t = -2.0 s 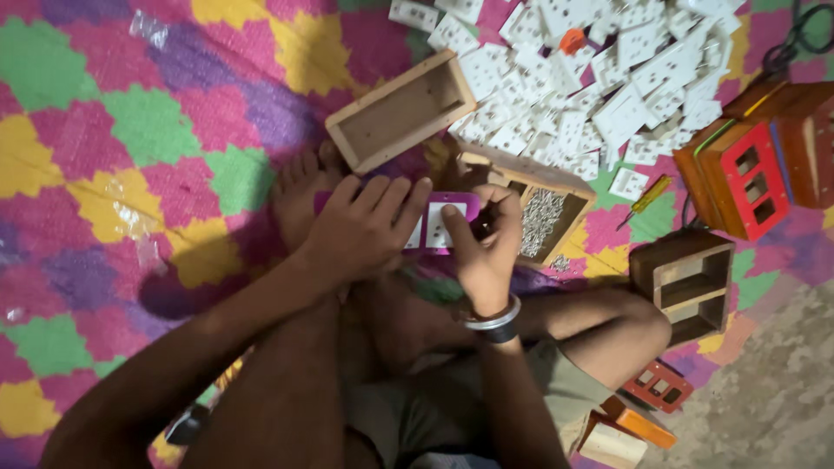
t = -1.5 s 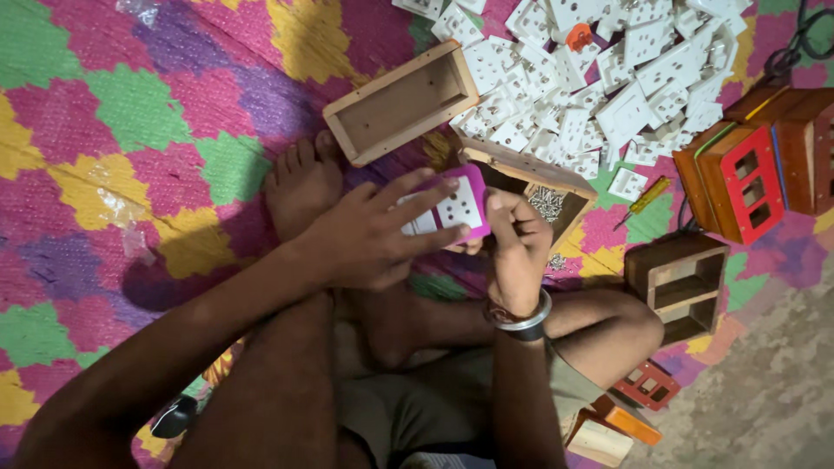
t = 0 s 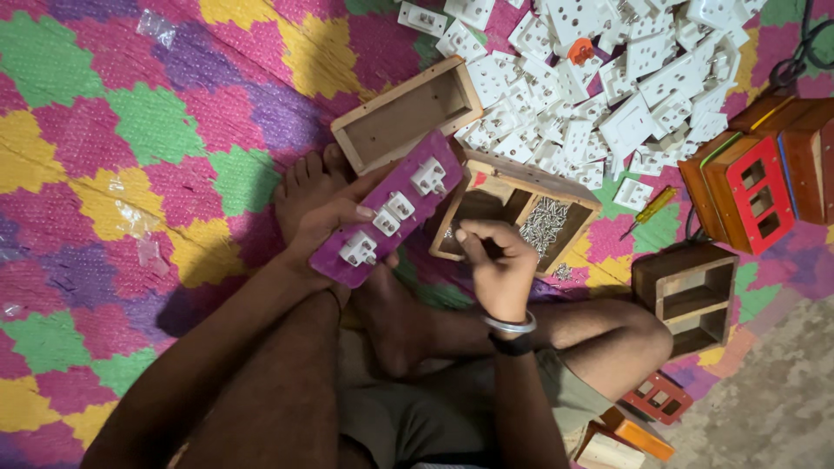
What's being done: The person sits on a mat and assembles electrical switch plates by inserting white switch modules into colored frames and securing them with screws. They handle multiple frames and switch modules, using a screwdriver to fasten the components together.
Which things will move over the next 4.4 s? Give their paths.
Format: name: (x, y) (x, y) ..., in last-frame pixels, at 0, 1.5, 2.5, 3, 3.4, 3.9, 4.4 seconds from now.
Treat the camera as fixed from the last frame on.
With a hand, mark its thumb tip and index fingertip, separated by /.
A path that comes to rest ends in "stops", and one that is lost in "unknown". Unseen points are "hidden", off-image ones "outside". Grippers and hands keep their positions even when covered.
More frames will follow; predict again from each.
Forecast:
purple switch plate with white modules: (388, 211) (383, 211) (376, 208) (377, 211) (367, 209) (376, 211) (390, 220)
left hand: (360, 216)/(407, 170) (348, 210)/(400, 167) (340, 202)/(392, 165) (343, 207)/(392, 167) (336, 213)/(386, 169) (354, 210)/(387, 154) (377, 231)/(408, 174)
right hand: (465, 230)/(466, 222) (437, 199)/(447, 186) (424, 237)/(432, 200) (432, 232)/(442, 194) (478, 216)/(474, 212) (449, 241)/(454, 223) (461, 241)/(460, 231)

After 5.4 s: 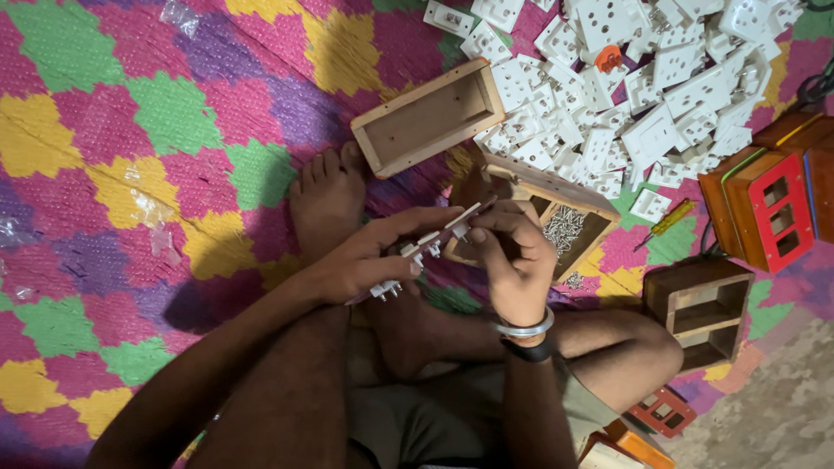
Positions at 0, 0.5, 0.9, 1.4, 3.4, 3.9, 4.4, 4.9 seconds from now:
purple switch plate with white modules: (421, 250) (421, 250) (423, 250) (430, 249) hidden hidden hidden outside
reddish-brown three-slot switch plate: hidden hidden hidden hidden outside outside outside (341, 190)
orange-sided wooden box: hidden hidden hidden hidden (828, 175) (828, 175) outside (343, 133)
left hand: (413, 273)/(454, 214) (412, 275)/(453, 213) (412, 281)/(455, 220) (433, 278)/(465, 215) unknown
right hand: (477, 234)/(479, 226) (471, 236)/(475, 232) (486, 221)/(500, 218) (496, 225)/(514, 219) (622, 294)/(646, 289) (799, 261)/outside (823, 187)/outside (338, 256)/(403, 173)

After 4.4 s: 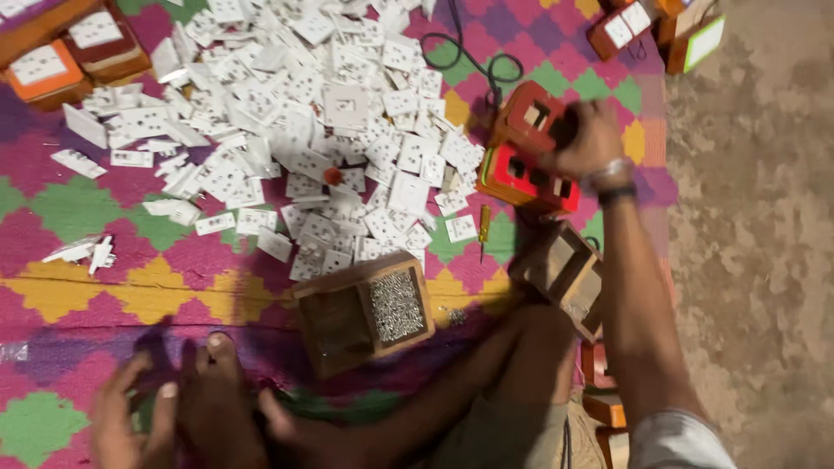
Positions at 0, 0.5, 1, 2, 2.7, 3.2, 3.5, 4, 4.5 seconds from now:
reddish-brown three-slot switch plate: (545, 121) (190, 391) (145, 369) (87, 360) (244, 353) (242, 341) (232, 320) (271, 312) (260, 316)
orange-sided wooden box: (529, 133) (170, 351) (148, 344) hidden (52, 394) stops
white socket module: hidden hidden hidden hidden hidden hidden (284, 254) (230, 349) (217, 359)
left hand: (172, 374)/(142, 348) (167, 389)/(172, 335) (183, 344)/(156, 307) (137, 373)/(82, 334) (176, 365)/(200, 320) (161, 366)/(209, 325) (155, 339)/(206, 300) (251, 341)/(247, 306) (244, 359)/(237, 323)
right hand: (526, 156)/(567, 110) (189, 445)/(216, 350) (163, 383)/(187, 325) (728, 308)/(761, 291) (294, 331)/(291, 341) (300, 157)/(311, 140) (299, 263)/(302, 250) (223, 344)/(199, 329) (235, 361)/(219, 347)

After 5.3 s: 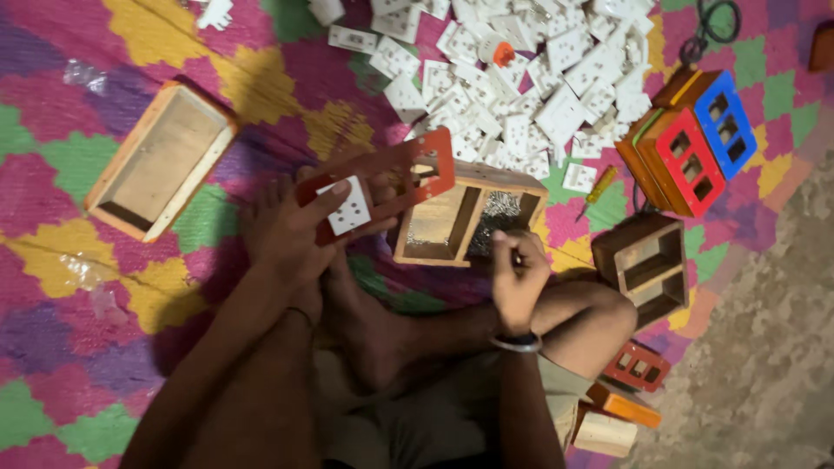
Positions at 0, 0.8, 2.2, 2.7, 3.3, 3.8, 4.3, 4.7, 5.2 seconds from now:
reddish-brown three-slot switch plate: (377, 185) (393, 182) (378, 182) (390, 197) (389, 205) (399, 192) (426, 179) (361, 148) (354, 160)
white socket module: (345, 205) (360, 207) (343, 202) (352, 212) (354, 226) (362, 213) (379, 196) (324, 184) (318, 191)
left hand: (342, 187)/(359, 162) (366, 195)/(351, 172) (334, 187)/(326, 195) (344, 184)/(357, 175) (348, 202)/(355, 170) (348, 196)/(315, 170) (355, 223)/(386, 202) (303, 191)/(304, 164) (300, 201)/(302, 179)
right hand: (501, 231)/(499, 237) (361, 230)/(365, 233) (502, 233)/(510, 241) (415, 228)/(411, 225) (362, 215)/(375, 216) (437, 199)/(423, 223) (473, 178)/(457, 207) (416, 244)/(433, 231) (413, 240)/(416, 232)

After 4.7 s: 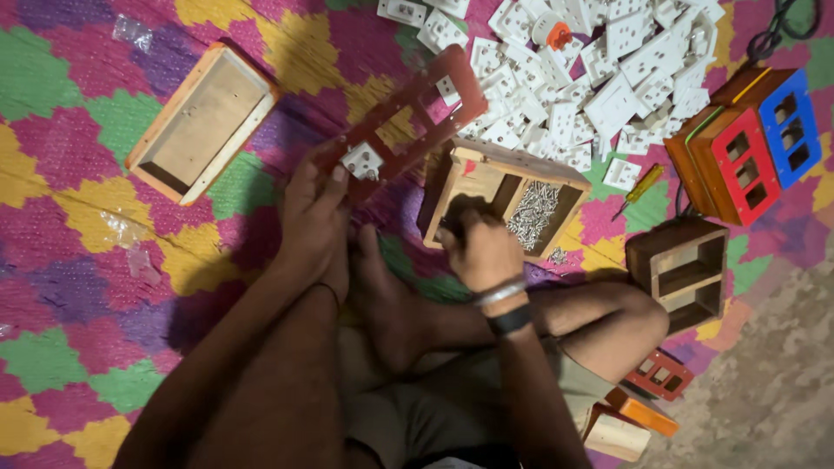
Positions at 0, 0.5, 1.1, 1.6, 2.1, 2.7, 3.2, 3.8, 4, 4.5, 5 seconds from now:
reddish-brown three-slot switch plate: (401, 128) (393, 139) (418, 129) (418, 117) (402, 82) (393, 89) (395, 90) (395, 95) stops
white socket module: (361, 162) (354, 168) (383, 159) (384, 151) (367, 122) (359, 129) (363, 131) (362, 137) stops
left hand: (340, 168)/(342, 140) (336, 177)/(339, 155) (367, 172)/(363, 141) (363, 168)/(361, 136) (348, 138)/(352, 109) (344, 142)/(345, 117) (344, 146)/(345, 112) (345, 148)/(343, 115) stops
right hand: (446, 230)/(465, 219) (444, 226)/(448, 217) (415, 183)/(434, 189) (407, 172)/(429, 181) (380, 144)/(385, 134) (378, 152)/(387, 144) (375, 157)/(388, 146) stops

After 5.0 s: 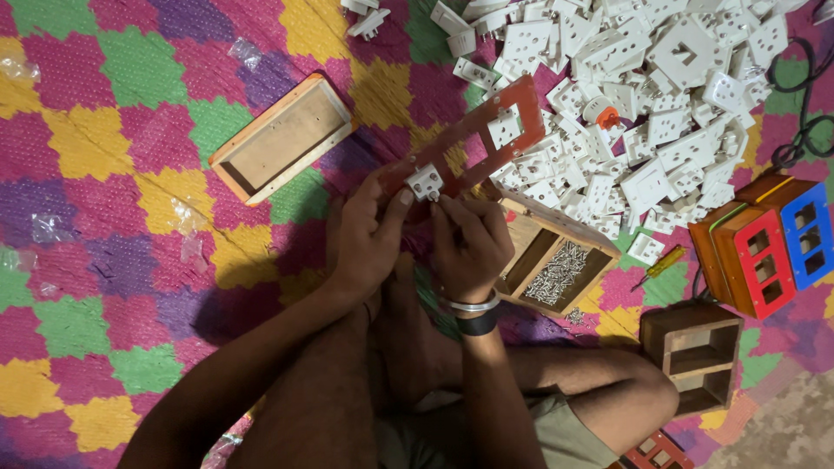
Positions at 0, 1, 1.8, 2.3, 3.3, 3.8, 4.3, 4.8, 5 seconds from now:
right hand: (438, 205)/(448, 195) (427, 231)/(439, 199) (436, 211)/(437, 208) (451, 208)/(442, 205) (441, 203)/(441, 203) (437, 202)/(441, 196) (431, 205)/(440, 196) stops

